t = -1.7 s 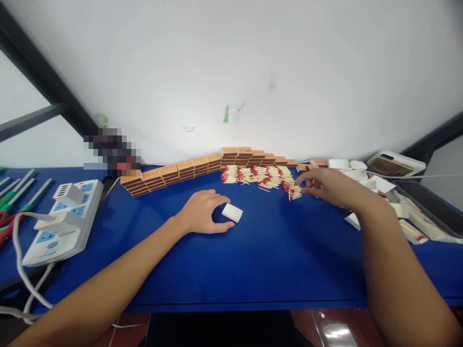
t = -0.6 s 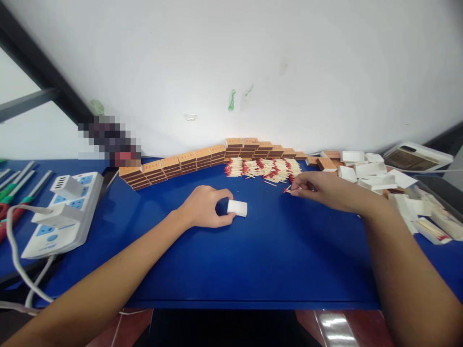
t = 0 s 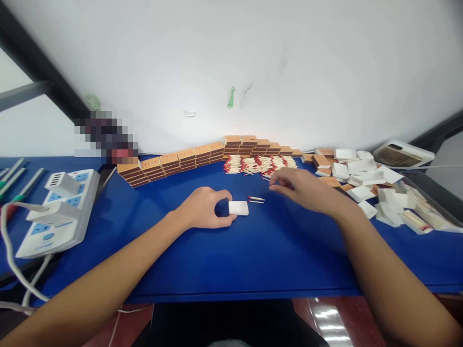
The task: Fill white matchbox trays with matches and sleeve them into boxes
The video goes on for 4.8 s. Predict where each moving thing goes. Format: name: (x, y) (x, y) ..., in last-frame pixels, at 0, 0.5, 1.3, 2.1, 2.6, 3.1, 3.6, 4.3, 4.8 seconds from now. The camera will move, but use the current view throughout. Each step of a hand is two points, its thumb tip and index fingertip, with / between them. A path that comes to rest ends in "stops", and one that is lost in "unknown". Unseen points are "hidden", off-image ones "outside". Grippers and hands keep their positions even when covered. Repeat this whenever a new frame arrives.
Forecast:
white matchbox tray: (238, 208) (239, 208) (238, 208) (238, 205) (239, 199) (237, 201) (243, 204) (245, 207) (242, 209)
red-tipped match: hidden (281, 184) (255, 195) (251, 194) (254, 190) (253, 188) (244, 203) hidden hidden
left hand: (233, 216)/(231, 203) (232, 217)/(230, 205) (232, 215)/(230, 206) (231, 211)/(232, 202) (230, 206)/(233, 196) (230, 207)/(232, 198) (236, 212)/(236, 201) (238, 215)/(237, 204) (236, 217)/(232, 207)
right hand: (271, 187)/(274, 189) (277, 184)/(285, 188) (255, 194)/(257, 197) (253, 194)/(256, 195) (258, 191)/(260, 194) (258, 187)/(259, 191) (250, 201)/(251, 203) (260, 200)/(262, 196) (261, 201)/(262, 203)

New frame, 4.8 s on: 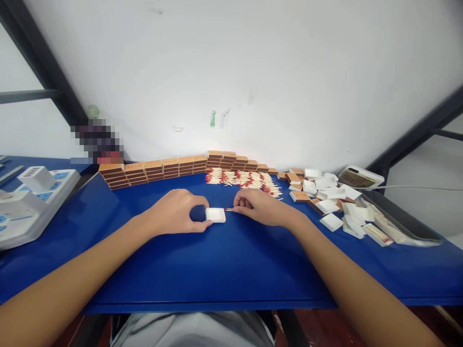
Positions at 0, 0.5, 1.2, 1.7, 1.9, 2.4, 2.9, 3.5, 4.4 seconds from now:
red-tipped match: (230, 211) (230, 211) (229, 212) (227, 200) (216, 211) hidden hidden hidden hidden
red-tipped match: hidden hidden hidden hidden hidden hidden (245, 189) (245, 190) (215, 213)
right hand: (236, 209)/(237, 211) (241, 206)/(242, 211) (232, 209)/(235, 212) (229, 200)/(231, 202) (221, 209)/(221, 210) (223, 210)/(224, 212) (248, 190)/(246, 193) (246, 190)/(249, 193) (219, 210)/(220, 212)

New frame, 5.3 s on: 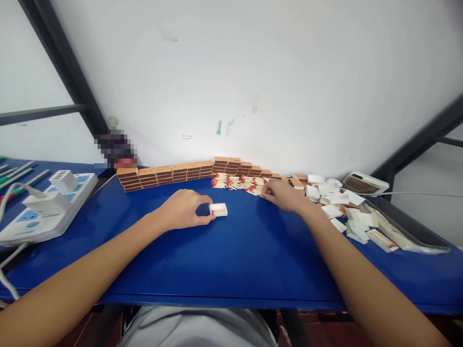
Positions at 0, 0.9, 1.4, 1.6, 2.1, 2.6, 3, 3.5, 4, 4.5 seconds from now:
red-tipped match: hidden (250, 192) (251, 193) (251, 194) (250, 196) (246, 198) (234, 199) (222, 212) hidden hidden
right hand: (264, 194)/(267, 199) (251, 193)/(254, 194) (253, 193)/(254, 195) (253, 193)/(254, 196) (252, 195)/(253, 198) (250, 196)/(250, 199) (238, 199)/(238, 201) (227, 210)/(226, 212) (228, 212)/(226, 214) (255, 194)/(256, 196)

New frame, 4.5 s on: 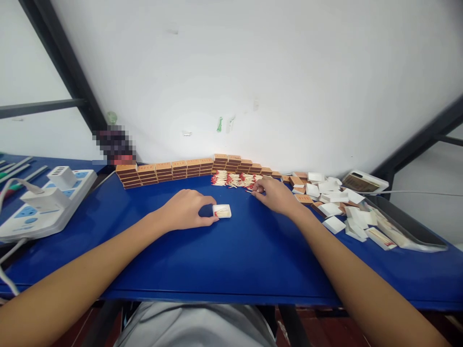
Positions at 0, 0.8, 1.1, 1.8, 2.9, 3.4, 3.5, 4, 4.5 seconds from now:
right hand: (255, 192)/(255, 194) (256, 190)/(257, 193) (253, 191)/(255, 194) (252, 191)/(254, 195) (245, 194)/(246, 195) (256, 191)/(256, 193) stops

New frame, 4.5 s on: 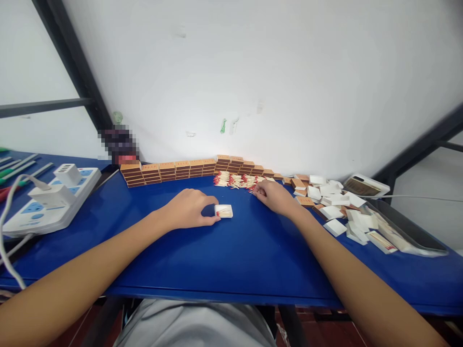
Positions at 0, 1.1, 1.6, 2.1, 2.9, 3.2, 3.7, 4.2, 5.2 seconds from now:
red-tipped match: (255, 193) (255, 193) (256, 193) (233, 201) (228, 208) (226, 209) hidden hidden hidden
right hand: (257, 192)/(257, 196) (265, 193)/(262, 197) (265, 193)/(262, 197) (239, 200)/(240, 203) (235, 207)/(238, 209) (234, 206)/(236, 209) (262, 193)/(260, 194) (259, 193)/(260, 197) (237, 198)/(238, 201)

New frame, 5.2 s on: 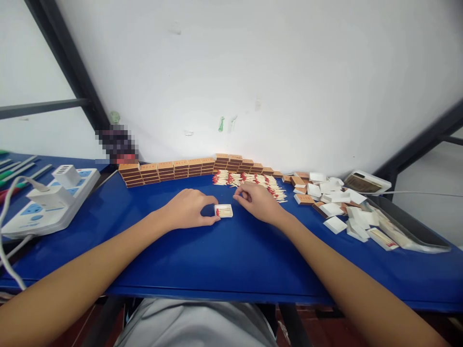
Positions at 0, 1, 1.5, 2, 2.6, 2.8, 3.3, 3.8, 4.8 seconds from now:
red-tipped match: hidden (254, 189) (254, 190) (253, 194) (252, 193) (251, 194) (225, 208) (223, 209) hidden
right hand: (236, 197)/(237, 199) (261, 190)/(257, 193) (260, 191)/(258, 195) (262, 193)/(262, 197) (254, 193)/(258, 197) (253, 192)/(256, 197) (231, 207)/(231, 209) (230, 209)/(228, 210) (250, 192)/(250, 196)

